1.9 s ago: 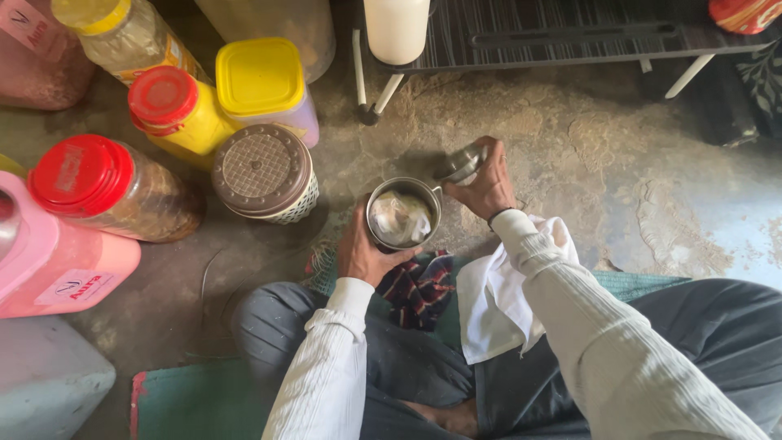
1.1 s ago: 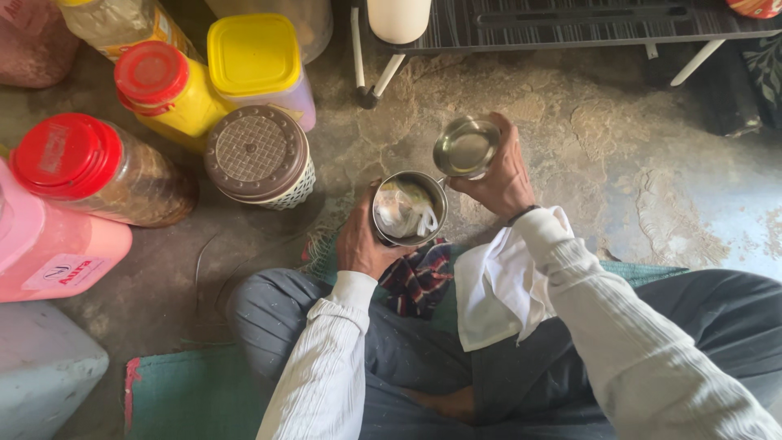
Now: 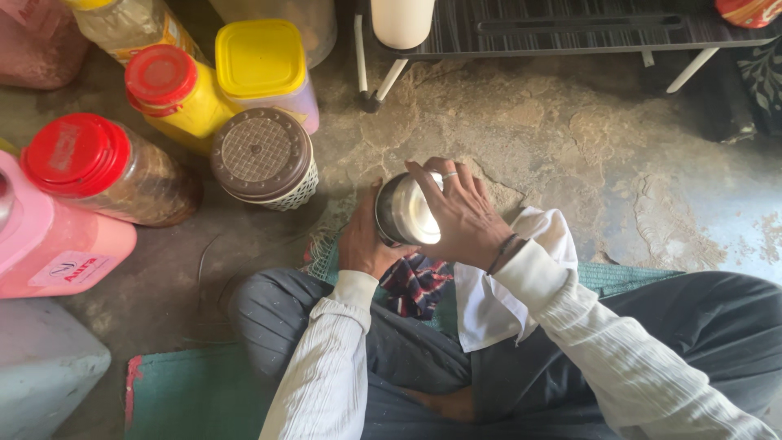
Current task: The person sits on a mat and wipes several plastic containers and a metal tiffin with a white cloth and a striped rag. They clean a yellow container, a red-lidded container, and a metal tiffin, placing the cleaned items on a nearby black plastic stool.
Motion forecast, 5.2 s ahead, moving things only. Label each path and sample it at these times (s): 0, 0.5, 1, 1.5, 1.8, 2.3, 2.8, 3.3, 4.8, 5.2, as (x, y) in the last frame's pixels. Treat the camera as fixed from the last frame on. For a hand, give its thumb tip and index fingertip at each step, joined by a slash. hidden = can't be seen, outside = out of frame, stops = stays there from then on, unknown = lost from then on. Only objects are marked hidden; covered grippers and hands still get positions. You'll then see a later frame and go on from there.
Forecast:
steel tiffin container: (396, 215) (380, 219) (384, 216) (392, 201) (392, 201) (375, 198) (386, 198) (398, 198) (408, 196) (409, 196)
round steel tiffin lid: (418, 208) (388, 199) (391, 194) (394, 174) (394, 174) (379, 173) (390, 175) (400, 177) (409, 176) (411, 178)
dark red striped rag: (415, 285) (415, 285) (415, 285) (396, 271) (427, 210) (399, 172) (383, 194) (499, 110) (416, 162) (426, 166)
left hand: (417, 249)/(375, 180) (412, 238)/(367, 174) (416, 236)/(355, 169) (393, 235)/(338, 183) (401, 229)/(339, 167) (399, 212)/(350, 156) (388, 198)/(364, 165) (417, 220)/(367, 159) (434, 217)/(390, 151) (432, 222)/(395, 156)
right hand: (421, 248)/(410, 159) (396, 236)/(370, 162) (397, 232)/(373, 158) (410, 314)/(400, 268) (431, 218)/(421, 200) (395, 166)/(388, 134) (366, 160)/(361, 127) (475, 126)/(491, 78) (425, 170)/(414, 151) (437, 177)/(422, 161)

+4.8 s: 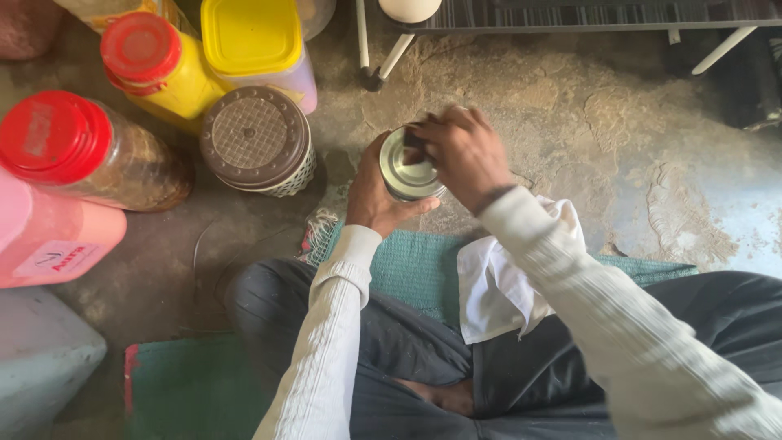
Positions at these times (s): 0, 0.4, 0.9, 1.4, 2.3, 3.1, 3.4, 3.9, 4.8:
dark red striped rag: (418, 143) (427, 148) (447, 153) (419, 137) (411, 147) (424, 162) (424, 160) (472, 174) (445, 157)
right hand: (429, 154)/(417, 134) (441, 161)/(425, 144) (467, 164)/(448, 150) (425, 140)/(415, 125) (420, 156)/(408, 141) (456, 191)/(426, 186) (434, 196)/(409, 186) (488, 167)/(476, 158) (435, 140)/(438, 126)

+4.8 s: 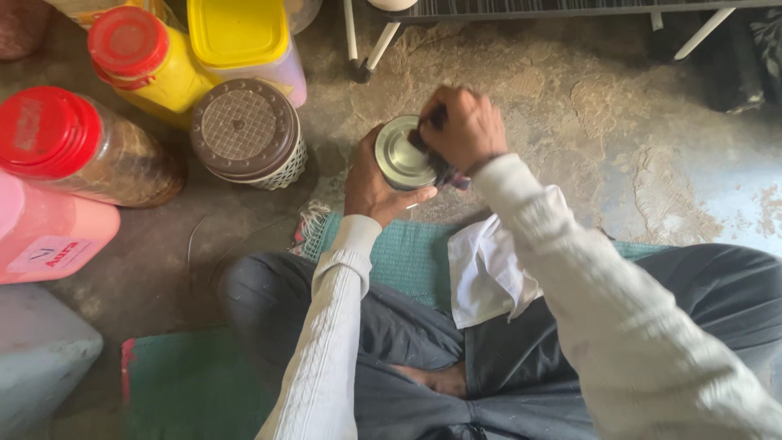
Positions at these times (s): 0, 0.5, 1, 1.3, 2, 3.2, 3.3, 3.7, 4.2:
dark red striped rag: (437, 147) (442, 155) (421, 132) (460, 165) (395, 138) (387, 169) (381, 166) (395, 178) (413, 119)
left hand: (435, 191)/(384, 124) (436, 195)/(389, 126) (437, 191)/(392, 122) (437, 195)/(386, 124) (435, 194)/(382, 124) (382, 195)/(376, 182) (385, 196)/(377, 187) (384, 205)/(377, 192) (347, 167)/(326, 127)
right hand: (428, 130)/(430, 116) (439, 131)/(444, 119) (416, 115)/(416, 104) (444, 140)/(447, 125) (384, 131)/(388, 120) (375, 199)/(364, 155) (365, 190)/(360, 149) (366, 103)/(379, 103) outside/(435, 11)

